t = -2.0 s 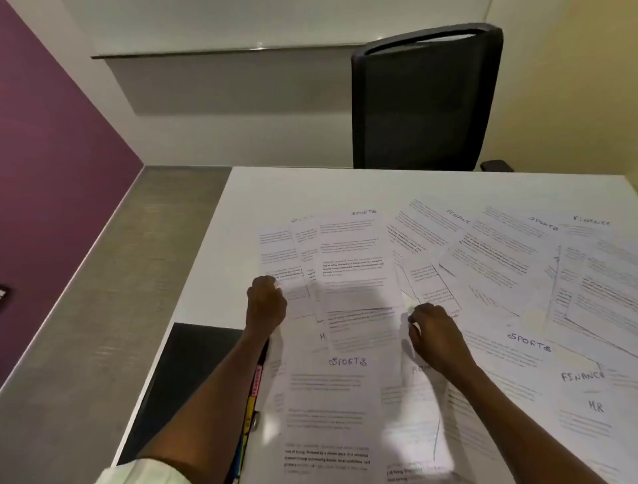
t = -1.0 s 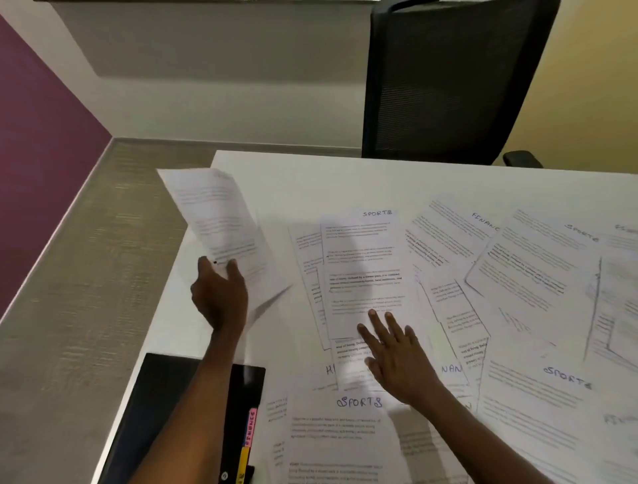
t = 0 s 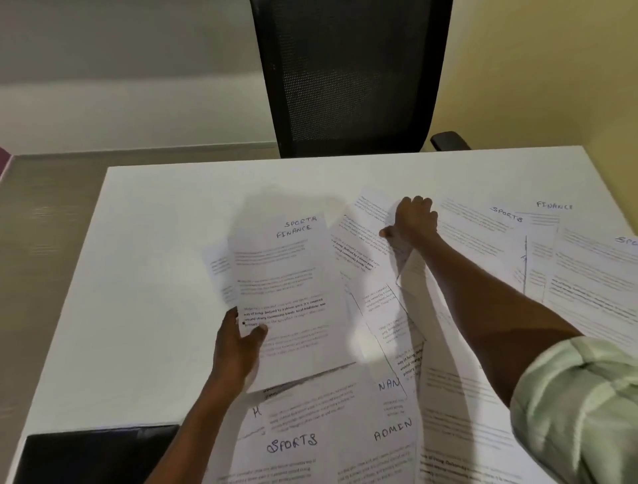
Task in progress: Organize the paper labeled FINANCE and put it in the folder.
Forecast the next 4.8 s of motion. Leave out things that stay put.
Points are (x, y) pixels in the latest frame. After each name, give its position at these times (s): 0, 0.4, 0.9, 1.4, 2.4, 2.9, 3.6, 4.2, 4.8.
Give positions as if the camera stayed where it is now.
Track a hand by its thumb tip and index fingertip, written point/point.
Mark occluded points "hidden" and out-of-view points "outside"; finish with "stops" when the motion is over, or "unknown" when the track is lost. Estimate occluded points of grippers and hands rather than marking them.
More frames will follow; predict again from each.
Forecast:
paper labeled FINANCE: (286, 302) (288, 306) (289, 303) (246, 301) outside outside outside (409, 464) (443, 463)
paper labeled FINANCE: (367, 234) (366, 235) (364, 227) (415, 199) outside outside outside (390, 424) (405, 422)
paper labeled FINANCE: (557, 410) (557, 410) (557, 410) (557, 410) (557, 410) (557, 410) (557, 410) (557, 426) (535, 473)
left hand: (264, 326)/(256, 307) (262, 330)/(252, 309) (252, 331)/(251, 309) (209, 343)/(209, 315) outside outside outside outside/(374, 482) outside/(393, 474)
right hand: (380, 229)/(409, 208) (377, 233)/(403, 198) (381, 208)/(388, 194) (433, 178)/(437, 153) outside outside outside outside/(623, 466) (569, 422)/(556, 404)

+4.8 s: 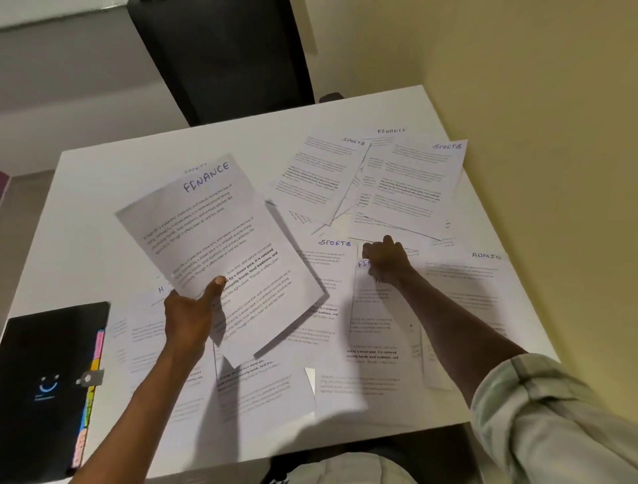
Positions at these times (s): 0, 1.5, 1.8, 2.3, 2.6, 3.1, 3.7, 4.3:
paper labeled FINANCE: (227, 257) (250, 223) (318, 269) (319, 283) (320, 239) (339, 287) (284, 238) (277, 232)
paper labeled FINANCE: (227, 255) (241, 217) hidden hidden hidden hidden hidden hidden
paper labeled FINANCE: (384, 324) (351, 176) (338, 243) (319, 268) (318, 227) (336, 282) (278, 235) (269, 231)
paper labeled ADMIN: (474, 304) (474, 304) (474, 304) (474, 304) (474, 304) (474, 304) (446, 321) (410, 343)
left hand: (222, 275)/(202, 270) (251, 214)/(248, 206) (285, 266)/(296, 253) (246, 246)/(283, 250) (304, 259)/(286, 237) (321, 299)/(308, 285) (278, 257)/(270, 247) (275, 255)/(266, 244)
right hand: (377, 267)/(371, 258) outside (313, 107)/(316, 65) (343, 251)/(343, 236) (367, 235)/(373, 214) (367, 301)/(370, 285) (424, 311)/(447, 299) (421, 293)/(432, 282)

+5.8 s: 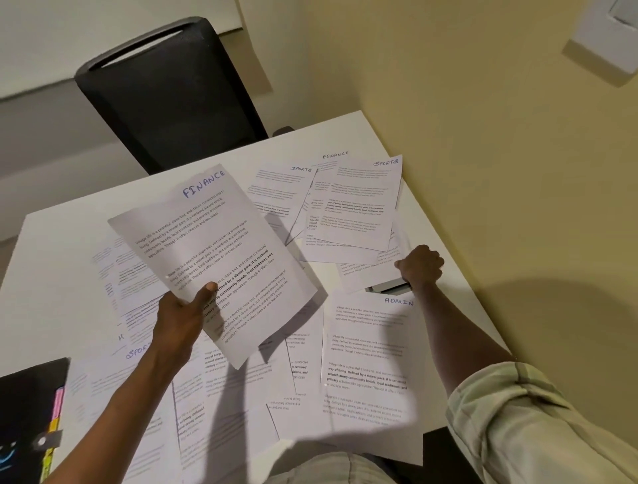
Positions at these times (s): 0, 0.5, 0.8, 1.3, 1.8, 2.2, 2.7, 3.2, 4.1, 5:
paper labeled FINANCE: (217, 261) (229, 260) (232, 246) (246, 241) (242, 227) (231, 217) (204, 224) (166, 197) (100, 337) (161, 363)
paper labeled FINANCE: (217, 261) (229, 260) (232, 246) (246, 241) (242, 227) (231, 217) (204, 224) (166, 197) hidden hidden
paper labeled FINANCE: (327, 167) (327, 167) (327, 167) (327, 167) (327, 167) (329, 169) (330, 163) (287, 52) (110, 325) (165, 360)
paper labeled HR: (374, 261) (417, 225) (427, 245) (402, 267) stops
left hand: (214, 281)/(208, 272) (227, 276)/(223, 269) (230, 263)/(223, 254) (239, 255)/(234, 247) (237, 236)/(233, 233) (227, 233)/(228, 230) (203, 237)/(201, 236) (161, 217)/(157, 210) (69, 349)/(87, 330) (129, 384)/(127, 365)
right hand: (400, 263)/(418, 258) (462, 263)/(467, 259) (470, 284)/(477, 284) (373, 243)/(387, 221) (348, 191)/(355, 198) (328, 163)/(352, 153) (337, 130)/(341, 128) (293, 25)/(311, 14) (70, 230)/(111, 182) (180, 375)/(198, 347)

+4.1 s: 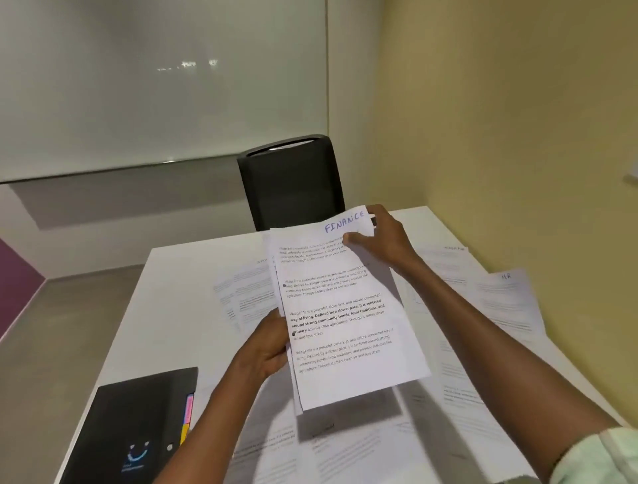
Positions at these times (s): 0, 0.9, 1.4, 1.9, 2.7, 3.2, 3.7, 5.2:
paper labeled FINANCE: (339, 314) (336, 359) (295, 341) (120, 363) (130, 351) (179, 334) (220, 330) (243, 337)
paper labeled FINANCE: (344, 307) (336, 359) (294, 341) (119, 364) (131, 351) (179, 334) (219, 330) (240, 339)
paper labeled FINANCE: hidden hidden hidden hidden (320, 344) (320, 344) (320, 344) (334, 325)
paper labeled ADMIN: (351, 453) (351, 453) (351, 453) (352, 403) (340, 407) (338, 407) (356, 406) (377, 413)
left hand: (319, 319)/(324, 310) (313, 373)/(300, 361) (279, 347)/(265, 342) (122, 382)/(101, 378) (130, 370)/(114, 365) (178, 352)/(160, 344) (215, 341)/(196, 339) (234, 345)/(219, 340)
right hand: (344, 238)/(362, 216) (358, 369)/(365, 350) (334, 356)/(344, 339) (343, 436)/(327, 400) (313, 405)/(326, 390) (334, 400)/(342, 397) (348, 391)/(363, 374) (357, 308)/(354, 299)

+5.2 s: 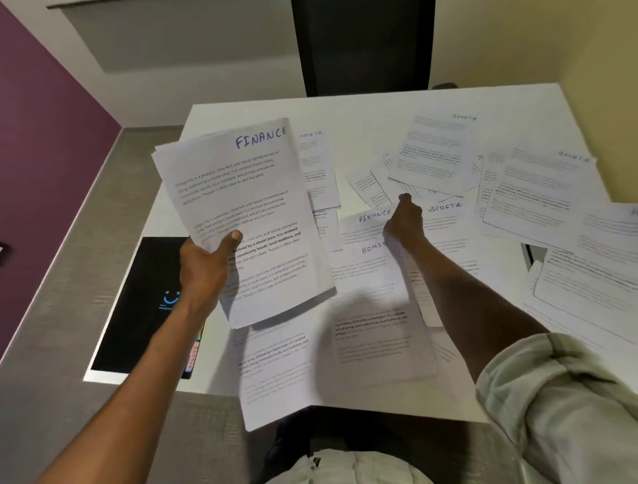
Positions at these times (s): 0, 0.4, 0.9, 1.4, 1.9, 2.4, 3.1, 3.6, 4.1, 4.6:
paper labeled FINANCE: (251, 225) (256, 206) (262, 160) (363, 238) (380, 245) (385, 233) (373, 246) (371, 251) (363, 264) (339, 257)
paper labeled FINANCE: (251, 225) (256, 206) (262, 160) hidden hidden hidden hidden hidden hidden hidden
paper labeled FINANCE: (369, 228) (404, 210) (426, 124) (378, 203) (376, 239) (384, 233) (372, 246) (371, 250) (363, 263) (339, 256)
left hand: (238, 231)/(225, 222) (239, 209)/(225, 200) (240, 158)/(225, 154) (333, 230)/(336, 229) (314, 200)/(350, 213) (363, 247)/(348, 225) (363, 254)/(349, 243) (355, 255)/(347, 239) (352, 282)/(334, 267) (330, 277)/(315, 262)
right hand: (401, 214)/(401, 203) (422, 138)/(423, 149) outside (423, 78)/(426, 81) (404, 236)/(405, 214) (415, 241)/(427, 224) (400, 260)/(407, 246) (397, 254)/(403, 238) (380, 288)/(390, 269) (367, 266)/(376, 241)

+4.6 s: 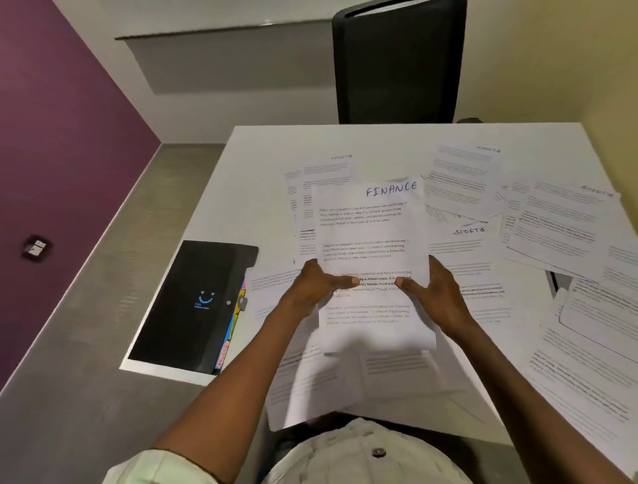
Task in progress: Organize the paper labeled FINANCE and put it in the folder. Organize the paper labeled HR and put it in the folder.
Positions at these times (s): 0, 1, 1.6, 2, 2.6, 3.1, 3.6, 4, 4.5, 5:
paper labeled FINANCE: (372, 266) (308, 292) (307, 301) (299, 275) (194, 247) (177, 265) (176, 278) (187, 273) hidden hidden
paper labeled FINANCE: (372, 266) (308, 292) (307, 301) (299, 275) (194, 247) (177, 265) (176, 278) (187, 273) hidden hidden
black folder with colored tabs: (194, 302) (194, 304) (194, 303) (189, 299) (187, 290) (195, 288) (200, 284) (202, 284) (204, 291) (203, 293)
left hand: (364, 284)/(347, 271) (237, 320)/(210, 292) (240, 306)/(214, 288) (209, 283)/(207, 275) (176, 261)/(166, 257) (169, 253)/(171, 244) (162, 253)/(164, 241) (170, 256)/(171, 243) (218, 275)/(210, 280) (235, 272)/(234, 286)
right hand: (399, 277)/(408, 255) (321, 302)/(342, 287) (312, 312)/(342, 298) (311, 289)/(331, 279) (214, 250)/(220, 237) (194, 256)/(194, 251) (173, 280)/(183, 271) (174, 304)/(200, 273) (237, 300)/(238, 306) (304, 310)/(302, 317)

